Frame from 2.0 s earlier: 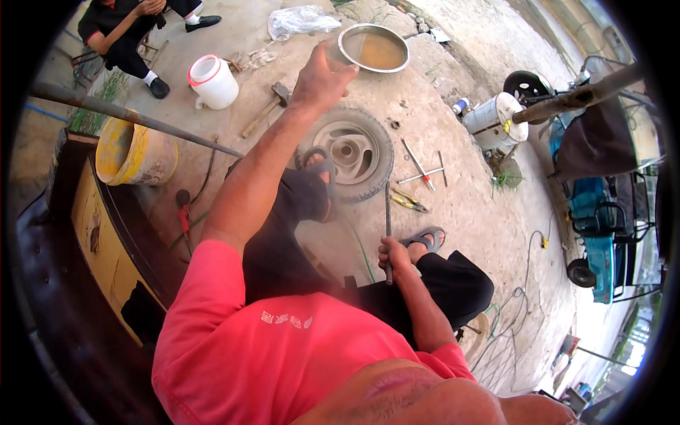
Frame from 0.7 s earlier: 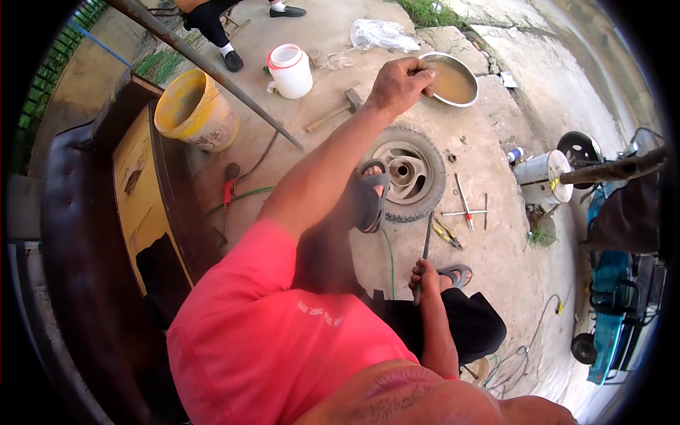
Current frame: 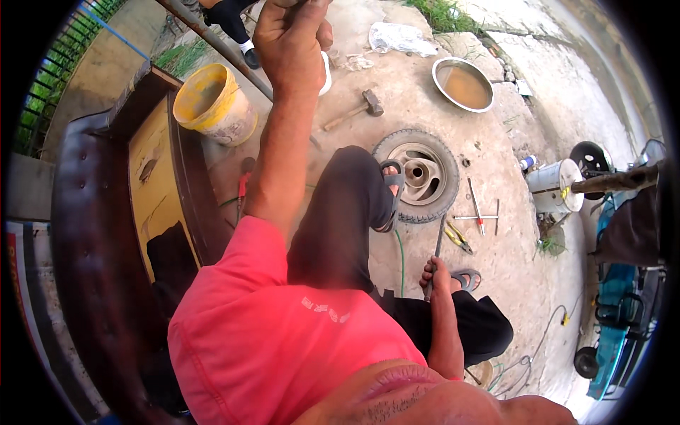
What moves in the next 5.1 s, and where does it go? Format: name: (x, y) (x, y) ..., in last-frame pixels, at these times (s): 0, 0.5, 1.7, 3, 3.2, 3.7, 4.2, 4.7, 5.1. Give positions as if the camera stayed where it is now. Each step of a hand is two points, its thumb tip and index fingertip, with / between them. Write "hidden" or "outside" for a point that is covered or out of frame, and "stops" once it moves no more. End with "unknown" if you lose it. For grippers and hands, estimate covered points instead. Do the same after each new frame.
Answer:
left hand: (317, 0)/outside (292, 4)/outside (487, 198)/(486, 191) (467, 241)/(470, 237) (464, 243)/(467, 240) (464, 247)/(464, 246) (466, 251)/(469, 250) stops

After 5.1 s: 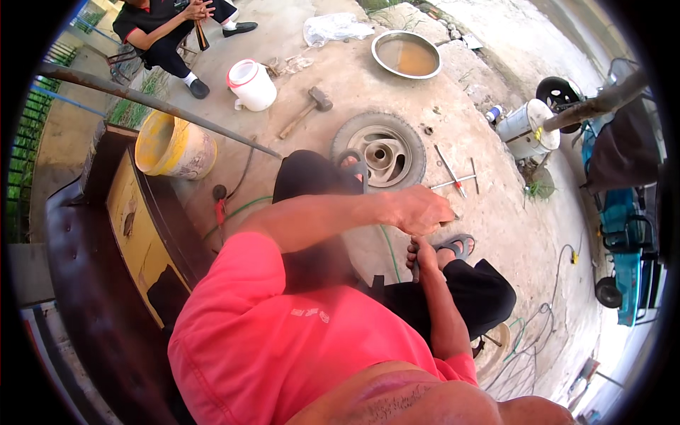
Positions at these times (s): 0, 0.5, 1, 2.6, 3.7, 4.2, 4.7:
long metal tire lever: (415, 239) (417, 241) (414, 242) (418, 232) (421, 232) (437, 196) (414, 213)
left hand: (435, 227)/(439, 223) (435, 227)/(438, 224) (431, 228)/(433, 223) (423, 158)/(423, 153) (324, 55)/(344, 64) (340, 63)/(362, 73) (366, 87)/(376, 92)
right hand: (413, 236)/(414, 244) (413, 237)/(412, 245) (411, 238)/(411, 245) (412, 237)/(412, 243) (416, 239)/(415, 245) (421, 238)/(423, 231) (412, 238)/(406, 241)

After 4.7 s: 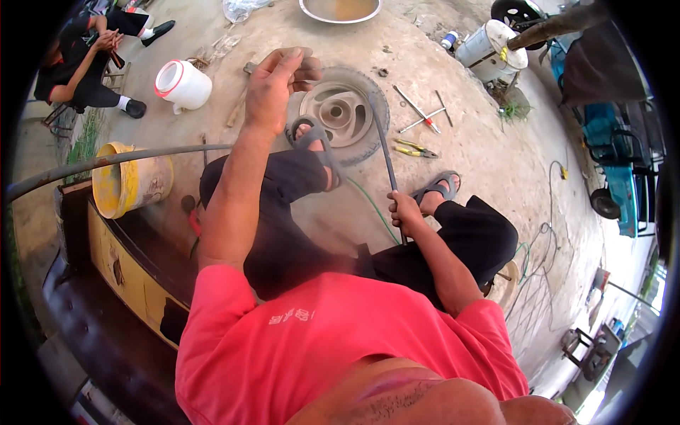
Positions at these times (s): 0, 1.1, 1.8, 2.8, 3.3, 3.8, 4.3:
left hand: (291, 52)/(305, 53) (290, 51)/(310, 56) (285, 51)/(293, 51) (304, 65)/(302, 62) stops

